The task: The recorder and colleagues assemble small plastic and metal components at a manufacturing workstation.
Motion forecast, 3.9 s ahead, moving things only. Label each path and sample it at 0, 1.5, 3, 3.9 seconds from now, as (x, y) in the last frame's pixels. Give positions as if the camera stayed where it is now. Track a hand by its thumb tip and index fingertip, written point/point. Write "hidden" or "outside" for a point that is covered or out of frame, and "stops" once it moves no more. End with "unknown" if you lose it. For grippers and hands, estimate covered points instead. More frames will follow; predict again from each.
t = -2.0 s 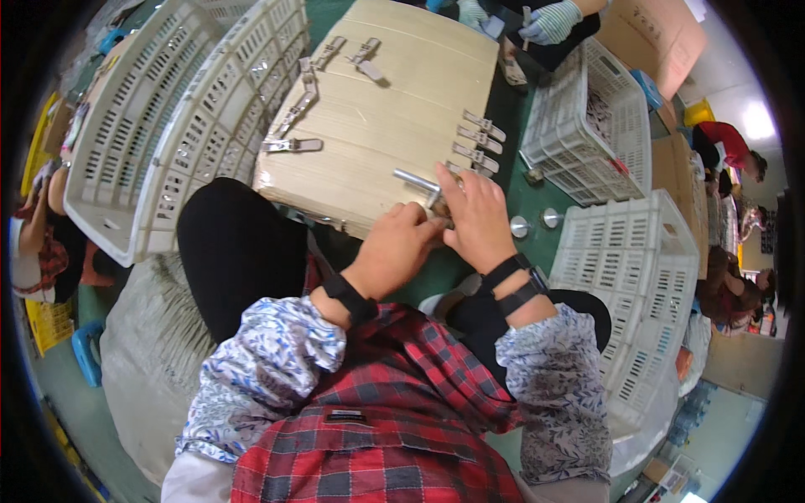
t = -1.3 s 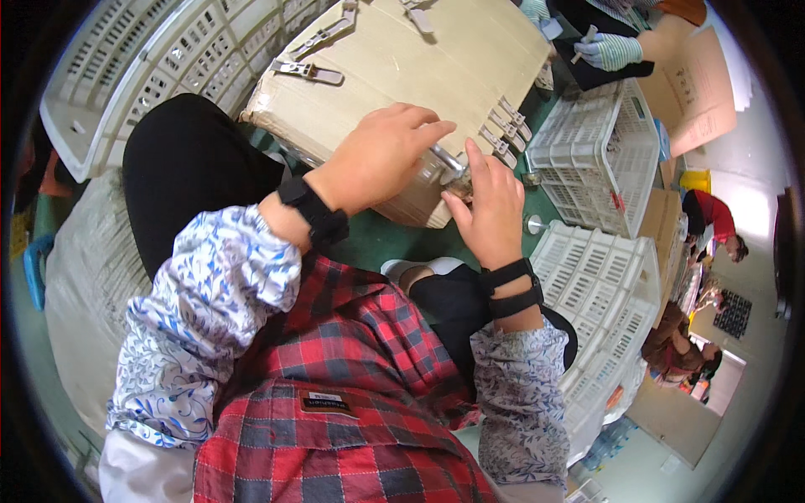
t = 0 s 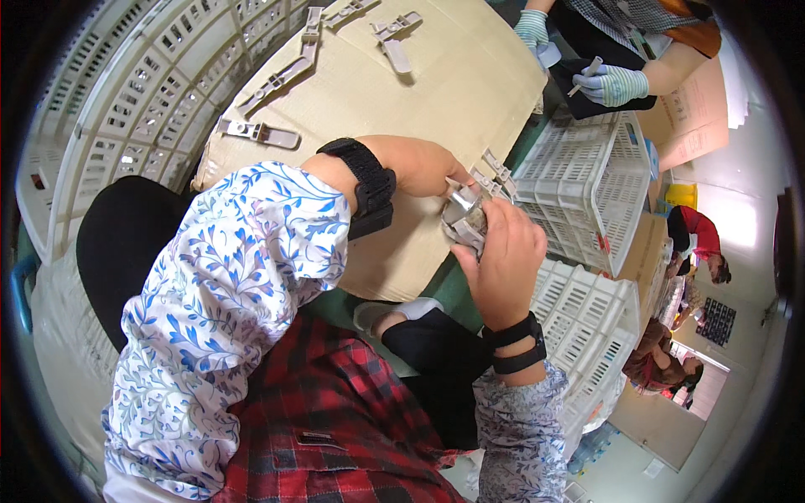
round metal hub with rod: (465, 214) (491, 170) (459, 232) (459, 227)
metal toggle latch: (398, 25) (398, 25) (398, 25) (494, 66)
left hand: (444, 197)/(473, 187) (493, 194)/(497, 129) (442, 260)/(479, 218) (434, 257)/(479, 215)
right hand: (456, 249)/(489, 203) (516, 163)/(514, 149) (425, 46)/(406, 21) (488, 85)/(493, 73)

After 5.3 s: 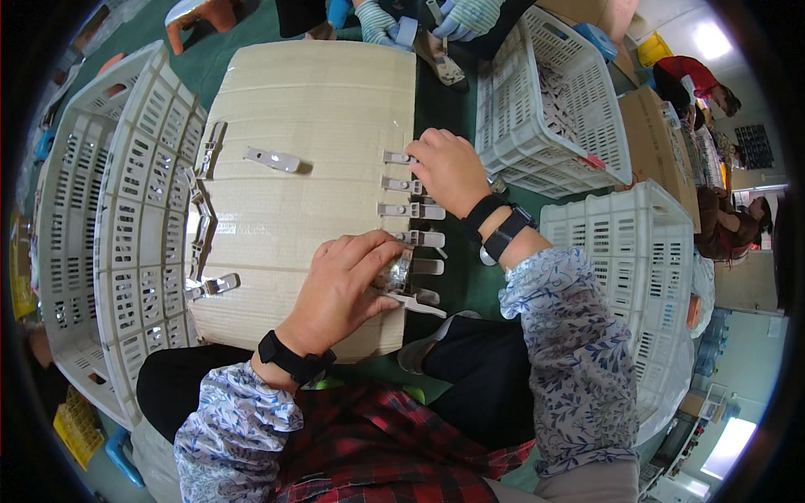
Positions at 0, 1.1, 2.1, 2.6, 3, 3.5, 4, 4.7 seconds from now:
round metal hub with rod: hidden (395, 269) (407, 272) (400, 249) (410, 243) (421, 235) (431, 228) (400, 232)
metal toggle latch: (407, 158) (405, 158) hidden hidden hidden hidden hidden (427, 162)
right hand: (414, 167)/(412, 154) (408, 189)/(406, 181) (413, 191)/(407, 178) (415, 190)/(407, 175) unknown

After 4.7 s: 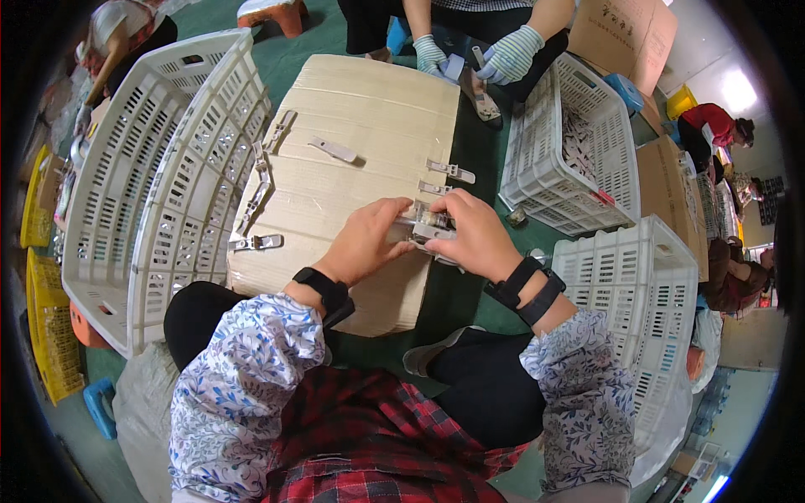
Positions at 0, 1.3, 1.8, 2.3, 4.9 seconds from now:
round metal hub with rod: (421, 224) hidden hidden (442, 200) hidden
left hand: (408, 248)/(409, 192) (370, 186)/(355, 176) (238, 233)/(225, 232) (446, 185)/(426, 189) (361, 229)/(345, 209)

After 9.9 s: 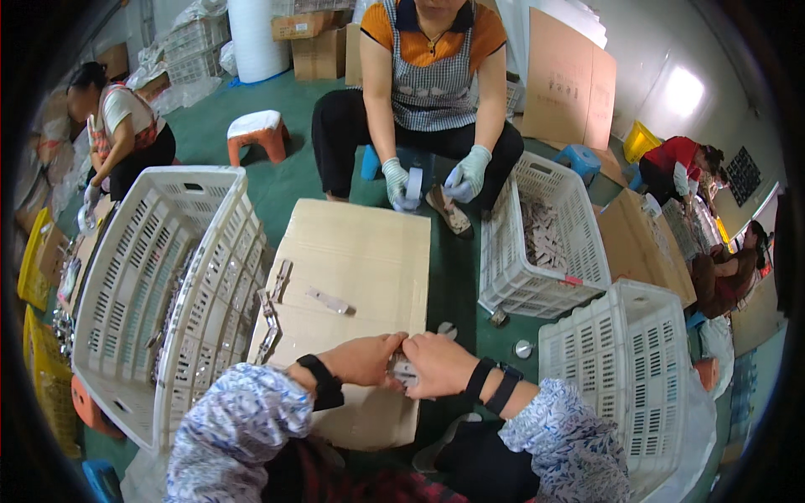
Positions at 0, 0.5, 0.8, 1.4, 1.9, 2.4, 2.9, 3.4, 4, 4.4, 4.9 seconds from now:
round metal hub with rod: (402, 367) (406, 369) (405, 350) (418, 296) (422, 289) (405, 429) (424, 420) (415, 405) (363, 431) (365, 425) (342, 467)
left hand: (398, 390)/(404, 335) (400, 383)/(410, 350) (413, 344)/(415, 327) (411, 317)/(421, 275) (412, 308)/(422, 275) (384, 345)/(387, 336) (408, 315)/(405, 311) (393, 386)/(396, 378) (323, 376)/(321, 365) (349, 472)/(360, 463) (327, 492)/(349, 484)
right hand: (411, 385)/(414, 351) (410, 380)/(415, 364) (415, 382)/(415, 335) (420, 294)/(423, 275) (426, 309)/(433, 269) (417, 447)/(418, 413) (429, 434)/(421, 398) (426, 422)/(425, 382) (386, 442)/(376, 411) (376, 430)/(385, 395) (358, 450)/(347, 447)

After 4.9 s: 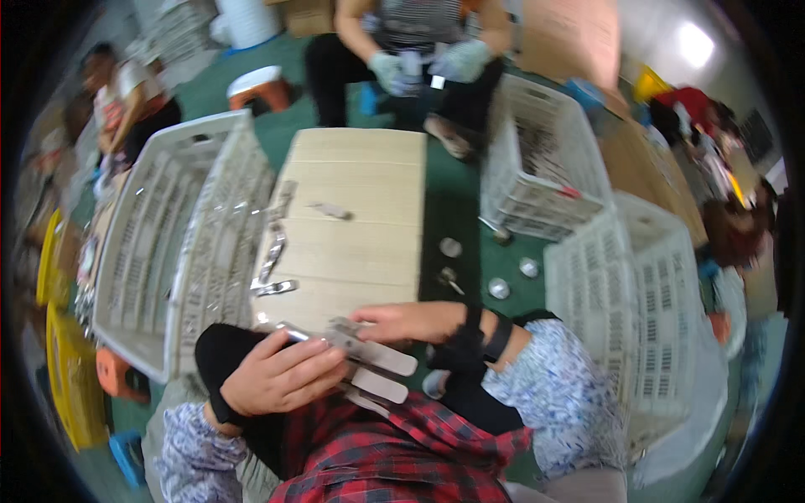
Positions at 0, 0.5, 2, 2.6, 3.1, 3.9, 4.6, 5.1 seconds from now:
round metal hub with rod: (337, 352) (310, 344) (177, 310) (158, 269) (242, 343) (296, 383) (311, 363) (320, 391)
left hand: (319, 378)/(338, 362) (295, 357)/(283, 300) (182, 313)/(172, 318) (175, 274)/(141, 264) (264, 382)/(204, 287) (318, 449)/(286, 302) (347, 407)/(302, 301) (353, 442)/(297, 321)
right hand: (355, 335)/(347, 339) (390, 288)/(350, 335) (408, 308)/(398, 304) (406, 364)/(396, 344) (287, 424)/(270, 282) (331, 432)/(305, 295) (366, 408)/(337, 318) (362, 466)/(318, 305)

